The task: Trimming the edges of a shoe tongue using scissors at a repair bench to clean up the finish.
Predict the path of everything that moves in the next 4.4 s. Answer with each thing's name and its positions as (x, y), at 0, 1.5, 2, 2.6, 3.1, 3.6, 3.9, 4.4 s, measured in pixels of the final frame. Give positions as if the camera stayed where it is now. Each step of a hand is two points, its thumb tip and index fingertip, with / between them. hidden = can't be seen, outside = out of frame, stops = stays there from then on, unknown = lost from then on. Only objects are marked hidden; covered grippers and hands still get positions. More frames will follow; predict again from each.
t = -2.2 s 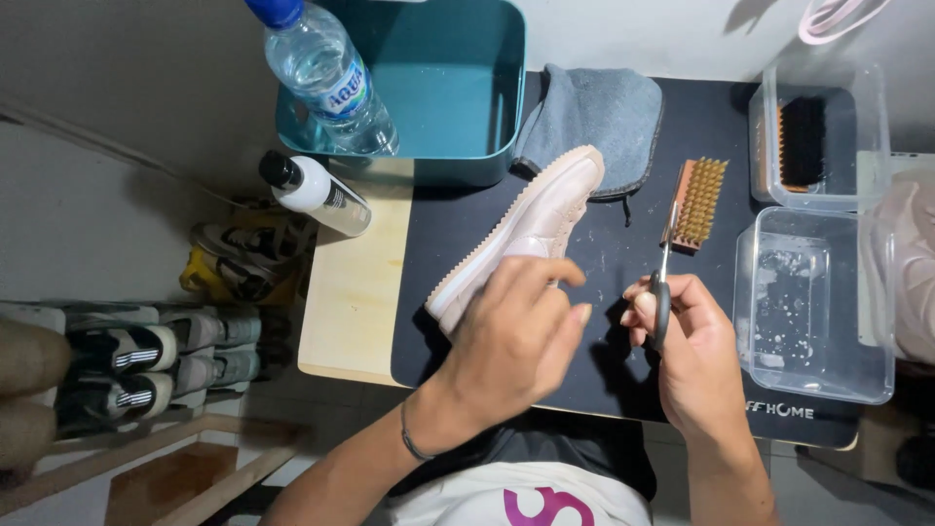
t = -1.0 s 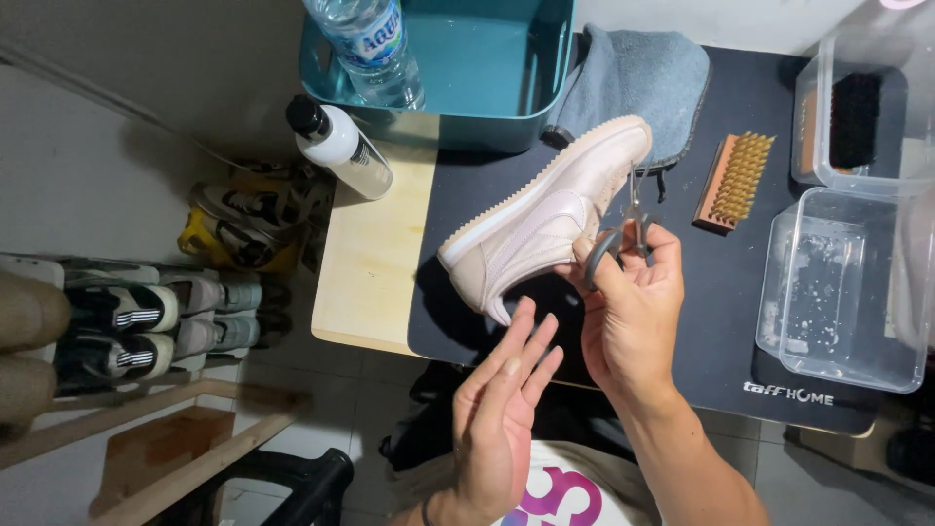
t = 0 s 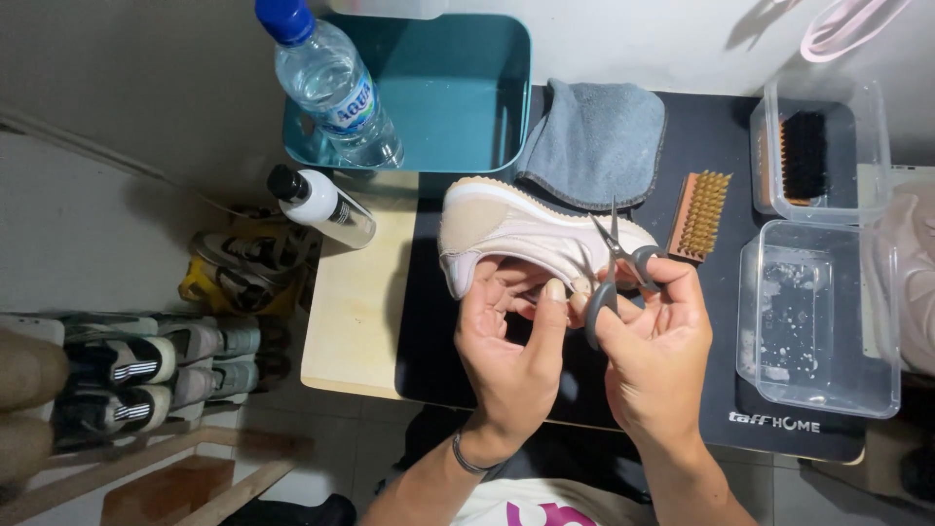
pale pink sneaker: (538, 243) (637, 249) (653, 241) (611, 259) (573, 266) (559, 261) (565, 258) (578, 259)
small gray-handled scissors: (617, 263) (694, 231) (690, 258) (680, 262) (669, 283) (639, 310) (626, 320) (620, 322)
left hand: (552, 288)/(535, 267) (640, 256)/(629, 212) (631, 253)/(625, 200) (585, 237)/(525, 165) (513, 237)/(489, 175) (520, 246)/(487, 181) (542, 254)/(493, 184) (560, 257)/(499, 186)
right hand: (588, 305)/(644, 274) (659, 257)/(677, 239) (614, 283)/(679, 246) (603, 307)/(662, 253) (636, 318)/(651, 308) (629, 344)/(664, 336) (620, 354)/(649, 342) (614, 365)/(645, 356)

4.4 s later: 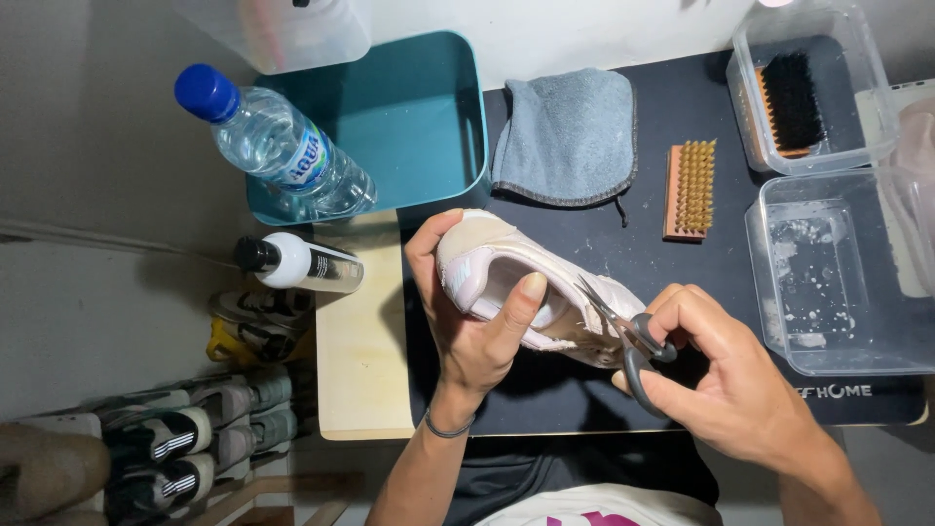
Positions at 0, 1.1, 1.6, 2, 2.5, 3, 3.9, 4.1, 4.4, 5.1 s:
left hand: (536, 281)/(459, 218) (552, 284)/(468, 224) (550, 287)/(467, 225) (557, 294)/(472, 226) (561, 296)/(475, 231) (563, 299)/(479, 232) (570, 306)/(486, 231) stops
right hand: (624, 374)/(655, 360) (643, 370)/(669, 367) (631, 378)/(664, 356) (637, 382)/(672, 365) (639, 374)/(673, 364) (646, 370)/(678, 363) (640, 379)/(680, 360) (642, 372)/(681, 360) (645, 368)/(682, 356) (637, 373)/(680, 349)

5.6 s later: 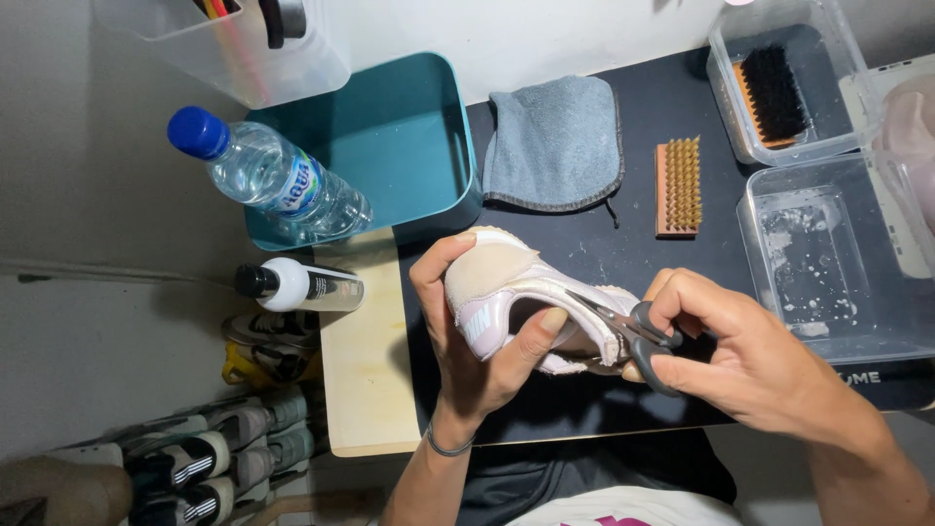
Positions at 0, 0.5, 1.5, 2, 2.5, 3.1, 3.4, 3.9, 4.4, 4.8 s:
small gray-handled scissors: (622, 323) (620, 321) (621, 315) (617, 312) (617, 313) (611, 308) (623, 300) (629, 302) (638, 290) (659, 299)
left hand: (557, 315)/(473, 245) (558, 317)/(472, 245) (558, 317)/(476, 244) (558, 319)/(473, 247) (552, 319)/(470, 246) (556, 324)/(472, 249) (556, 324)/(473, 247) (549, 311)/(467, 245) (544, 304)/(465, 243) (534, 313)/(461, 242)
right hand: (637, 363)/(669, 346) (636, 368)/(674, 341) (647, 359)/(672, 334) (638, 348)/(668, 331) (652, 357)/(673, 330) (645, 346)/(668, 324) (632, 349)/(667, 322) (650, 342)/(671, 314) (658, 323)/(666, 291) (655, 350)/(658, 318)

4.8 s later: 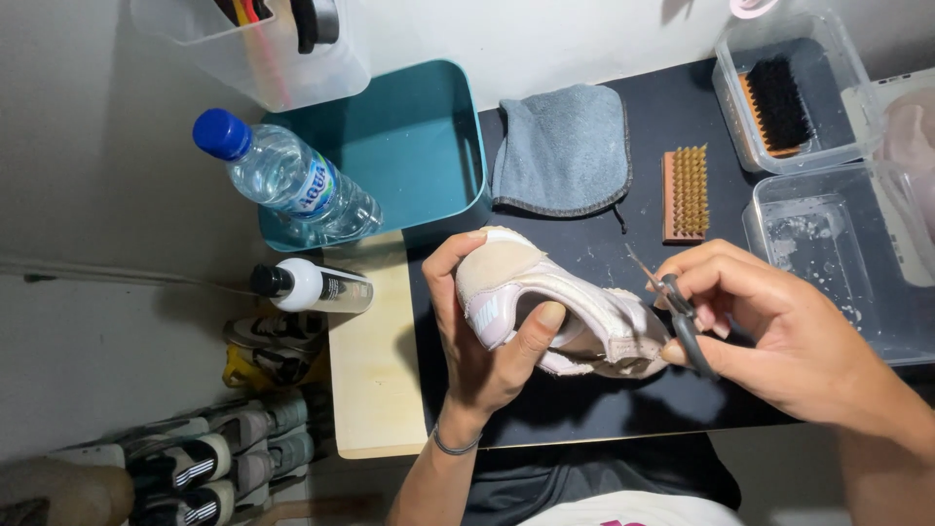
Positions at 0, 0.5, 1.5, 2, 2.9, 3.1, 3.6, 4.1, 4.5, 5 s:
small gray-handled scissors: (672, 301) (662, 334) (626, 358) (627, 353) (619, 367) (620, 366) (622, 363) (621, 359) (636, 345) (627, 340)
left hand: (554, 311)/(481, 242) (560, 308)/(478, 240) (568, 318)/(482, 244) (569, 319)/(483, 245) (566, 329)/(479, 251) (566, 329)/(479, 254) (558, 330)/(482, 256) (560, 334)/(486, 259) (556, 324)/(482, 252) (560, 322)/(481, 250)
right hand: (668, 351)/(671, 319) (659, 389)/(681, 375) (642, 402)/(681, 393) (639, 398)/(668, 394) (634, 414)/(671, 405) (632, 413)/(671, 404) (645, 410)/(671, 399) (645, 401)/(672, 393) (654, 396)/(674, 376) (649, 386)/(676, 372)

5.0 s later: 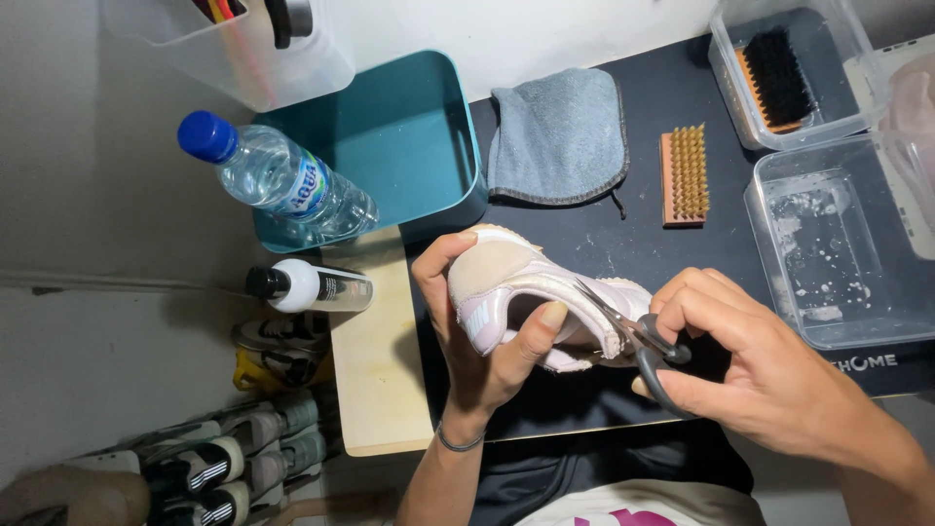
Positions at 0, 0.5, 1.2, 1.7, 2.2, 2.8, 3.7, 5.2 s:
small gray-handled scissors: (628, 327) (627, 324) (629, 326) (627, 323) (626, 320) (630, 316) (624, 312) (625, 304)
right hand: (653, 373)/(679, 357) (650, 367)/(681, 355) (652, 373)/(682, 356) (656, 359)/(678, 354) (648, 366)/(680, 352) (649, 359)/(675, 345) (651, 352)/(667, 346) (662, 340)/(660, 322)

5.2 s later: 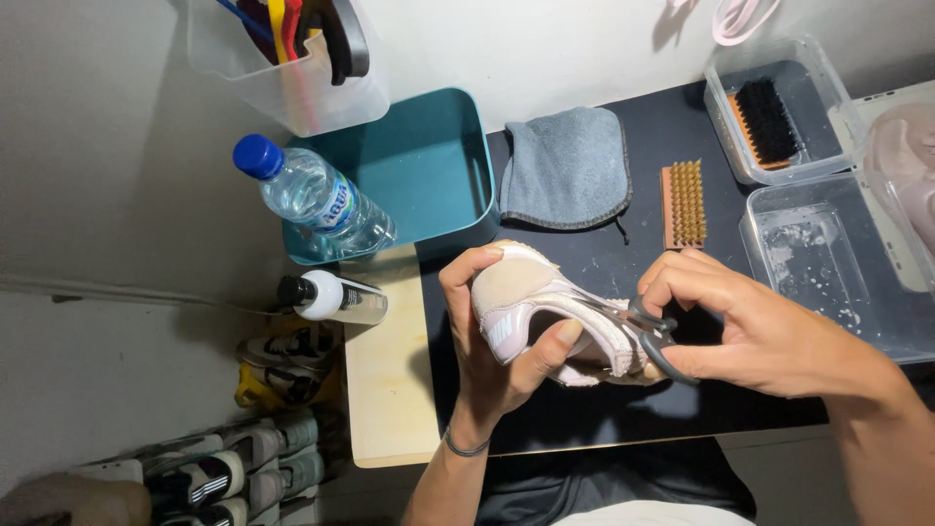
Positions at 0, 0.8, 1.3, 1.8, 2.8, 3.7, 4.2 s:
left hand: (569, 328)/(502, 259) (572, 330)/(505, 261) (570, 330)/(502, 260) (570, 330)/(503, 261) (497, 291)/(481, 225) (543, 305)/(497, 229) (552, 303)/(502, 238)
right hand: (663, 352)/(661, 334) (659, 344)/(659, 328) (653, 356)/(655, 333) (652, 347)/(663, 330) (651, 342)/(668, 335) (651, 359)/(669, 335) (624, 354)/(652, 316)

